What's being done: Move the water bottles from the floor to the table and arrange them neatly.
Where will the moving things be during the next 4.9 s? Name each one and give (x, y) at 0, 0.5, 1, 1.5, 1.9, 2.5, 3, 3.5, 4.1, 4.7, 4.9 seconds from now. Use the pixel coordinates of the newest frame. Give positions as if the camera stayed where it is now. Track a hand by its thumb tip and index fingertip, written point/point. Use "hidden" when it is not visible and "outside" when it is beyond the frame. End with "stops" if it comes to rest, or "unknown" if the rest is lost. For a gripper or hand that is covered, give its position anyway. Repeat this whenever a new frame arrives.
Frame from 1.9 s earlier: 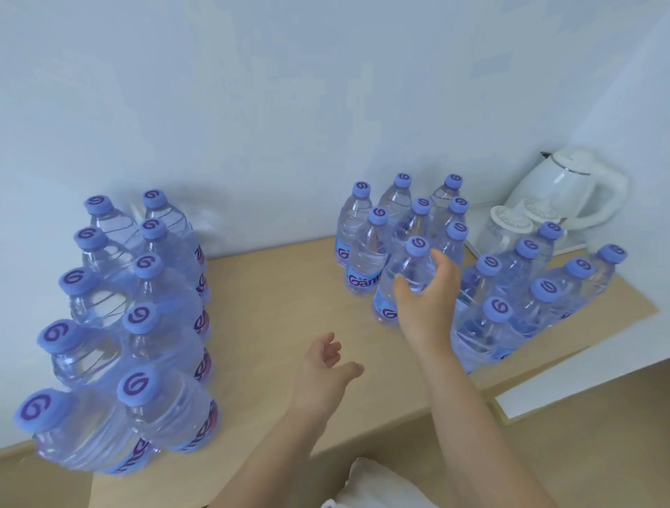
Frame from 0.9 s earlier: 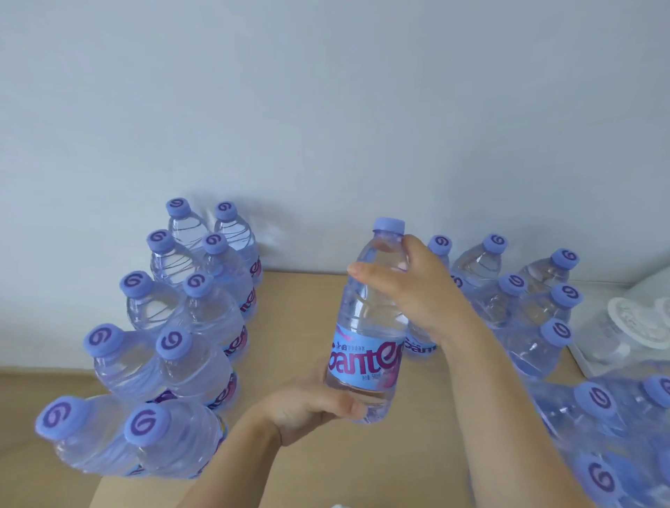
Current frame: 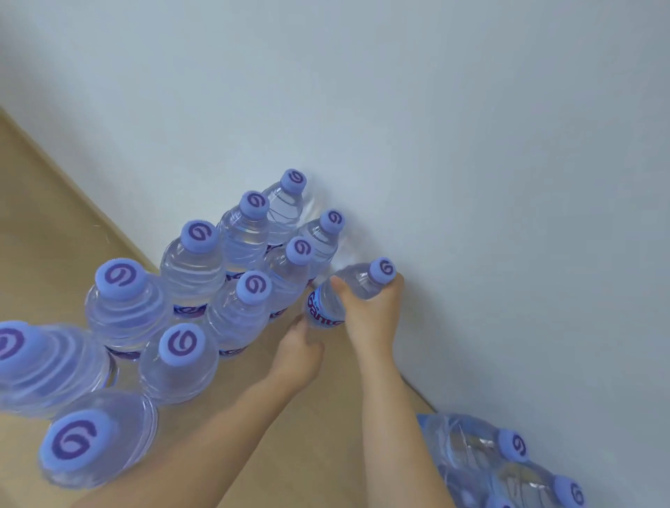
clear water bottle with blue cap: (465, 440) (465, 440) (465, 440) (449, 437) (474, 454) (390, 428) (329, 346) (315, 321) (314, 321) (325, 319) (325, 319)
left hand: (312, 343)/(313, 305) (313, 334)/(306, 301) (345, 392)/(333, 355) (398, 455)/(398, 405) (381, 456)/(390, 364) outside/(356, 475) (296, 422)/(299, 366) (285, 374)/(297, 345) (289, 378)/(290, 353) outside/(373, 454) outside/(372, 453)
right hand: (333, 278)/(367, 270) (327, 268)/(366, 267) (376, 314)/(398, 308) (503, 432)/(508, 421) (549, 440)/(563, 441) (443, 380)/(472, 374) (346, 313)/(373, 321) (309, 295)/(341, 296) (315, 306)/(354, 294) (456, 473)/(474, 481) (475, 484)/(480, 500)

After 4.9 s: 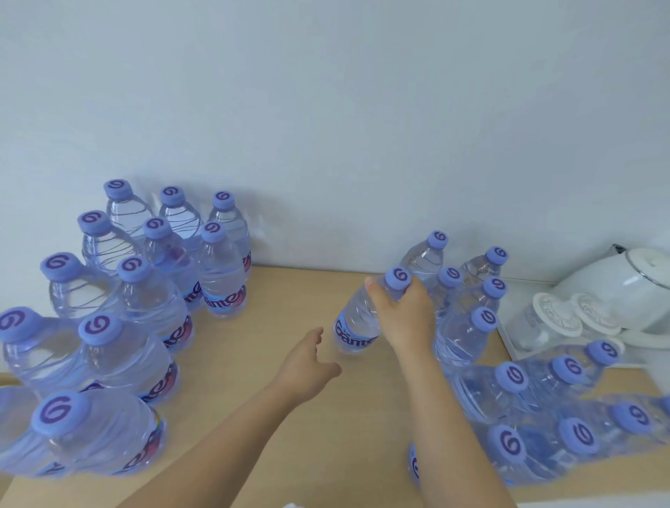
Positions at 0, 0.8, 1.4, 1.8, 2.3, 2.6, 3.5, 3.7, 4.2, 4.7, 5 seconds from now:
clear water bottle with blue cap: (367, 313) (252, 309) (209, 312) (202, 310) (206, 303) stops
clear water bottle with blue cap: (469, 452) (469, 452) (469, 452) (469, 452) (469, 452) (458, 458) (298, 341) (233, 348) (196, 364) (183, 363) (186, 363)
left hand: (342, 365)/(327, 321) (274, 381)/(256, 346) (236, 371)/(215, 349) (241, 373)/(207, 350) (363, 428)/(351, 383) (410, 469)/(406, 413) (310, 423)/(297, 424) (256, 423)/(252, 397) (231, 427)/(206, 396) (233, 423)/(208, 400) (256, 420)/(226, 403)
right hand: (371, 273)/(387, 282) (227, 290)/(246, 268) (186, 312)/(192, 273) (185, 314)/(198, 267) (415, 384)/(446, 364) (469, 462)/(478, 424) (297, 282)/(304, 299) (218, 306)/(219, 304) (168, 381)/(178, 345) (160, 373)/(188, 324) (163, 374)/(184, 324)

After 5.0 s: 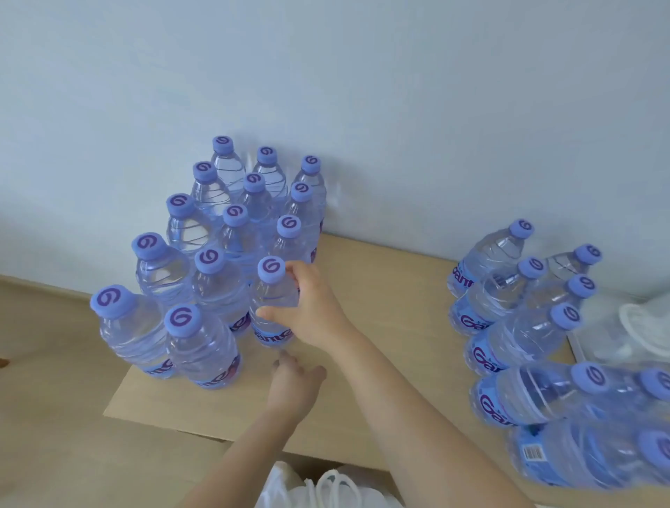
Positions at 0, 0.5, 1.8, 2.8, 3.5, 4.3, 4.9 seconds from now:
clear water bottle with blue cap: (520, 340) (520, 340) (394, 303) (261, 353) stops
clear water bottle with blue cap: (495, 299) (495, 299) (495, 299) (495, 299) (495, 299) (478, 287) (423, 257)
left hand: (319, 369)/(293, 349) (444, 369)/(427, 330) (388, 386)/(372, 340) (280, 415)/(256, 366) (377, 378)/(341, 347) (456, 344)/(434, 291) (425, 322)/(410, 291)
right hand: (256, 308)/(274, 270) (524, 287)/(539, 277) (391, 267)/(415, 243) (226, 355)/(249, 319) (325, 328)/(352, 289) (499, 239)/(514, 237) (410, 232)/(435, 230)

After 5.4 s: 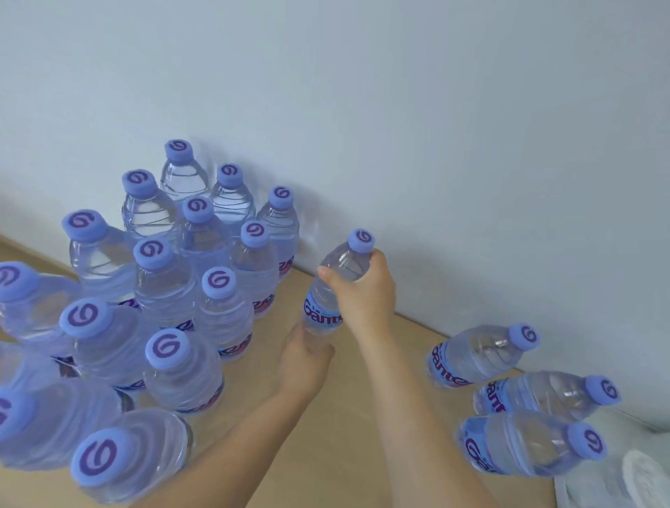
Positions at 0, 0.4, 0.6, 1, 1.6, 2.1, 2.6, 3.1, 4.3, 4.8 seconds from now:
clear water bottle with blue cap: (336, 283) (316, 258) (313, 253) (322, 248) stops
clear water bottle with blue cap: (479, 355) (479, 355) (479, 355) (479, 355) (475, 353) (423, 352) (336, 316) (302, 299) (302, 288) (302, 288)
clear water bottle with blue cap: (529, 443) (529, 443) (529, 443) (529, 443) (529, 443) (529, 443) (529, 443) (529, 443) (529, 443) (498, 439)
left hand: (326, 349)/(326, 321) (318, 302)/(314, 299) (310, 300)/(310, 294) (334, 329)/(309, 301) (405, 386)/(392, 345) (400, 439)/(393, 377) (336, 399)/(319, 352) (295, 362)/(279, 332) (379, 421)/(355, 379) (454, 460)/(446, 412)
right hand: (319, 265)/(351, 255) (294, 248)/(331, 231) (292, 245)/(331, 227) (364, 276)/(395, 257) (471, 327)/(513, 332) (438, 324)/(450, 320) (317, 298)/(358, 274) (277, 293)/(318, 271) (494, 365)/(525, 344) (554, 433)/(582, 417)

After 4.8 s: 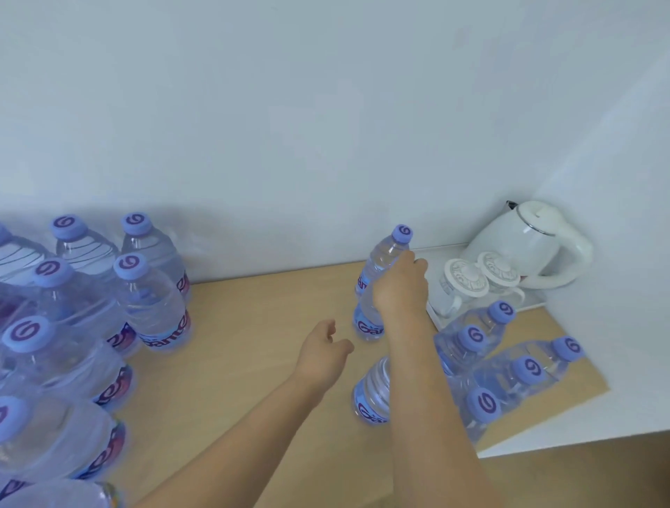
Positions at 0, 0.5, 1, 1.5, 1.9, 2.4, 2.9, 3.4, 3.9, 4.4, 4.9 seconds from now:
clear water bottle with blue cap: (375, 310) (327, 299) (201, 318) (166, 340) (156, 353) (141, 356) (142, 350) stops
clear water bottle with blue cap: (382, 261) (382, 261) (382, 261) (382, 261) (382, 261) (382, 261) (382, 261) (382, 261) (356, 271) (263, 308) (205, 362)
left hand: (346, 342)/(332, 317) (324, 354)/(293, 295) (243, 393)/(224, 360) (206, 404)/(176, 377) (197, 401)/(170, 382) (192, 402)/(173, 384) (242, 406)/(224, 397) (337, 334)/(318, 318) (312, 344)/(293, 319) (279, 381)/(254, 344) (236, 443)/(197, 409)
right hand: (389, 279)/(401, 259) (349, 241)/(366, 256) (160, 308)/(206, 293) (131, 355)/(164, 317) (123, 373)/(149, 329) (119, 374)/(148, 321) (164, 342)/(191, 303) (378, 232)/(424, 236) (358, 231)/(368, 235) (247, 246)/(285, 258) (169, 356)/(181, 316)

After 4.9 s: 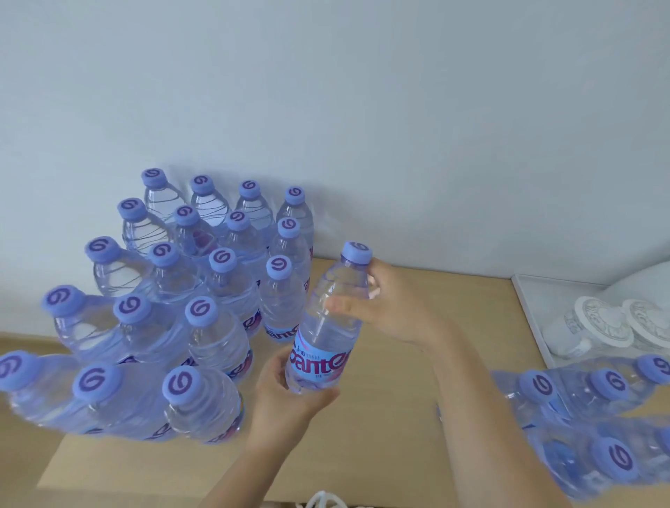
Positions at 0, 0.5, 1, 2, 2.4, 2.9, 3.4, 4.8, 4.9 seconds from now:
clear water bottle with blue cap: (329, 319) (280, 361) (267, 351) (273, 345) stops
clear water bottle with blue cap: (508, 398) (508, 398) (508, 398) (508, 398) (486, 430) (341, 426) (258, 421) (281, 438) (281, 438)
left hand: (340, 396)/(314, 356) (309, 427)/(285, 387) (295, 417)/(271, 376) (444, 462)/(423, 417) (435, 488)/(398, 408) outside/(341, 476) (269, 476)/(265, 453) outside/(488, 477) outside/(506, 476)
right hand: (322, 301)/(326, 274) (263, 370)/(276, 327) (251, 358)/(265, 316) (499, 405)/(523, 379) (484, 379)/(498, 382) (324, 393)/(350, 336) (233, 421)/(269, 376) (538, 434)/(565, 402) (559, 448)/(581, 424)

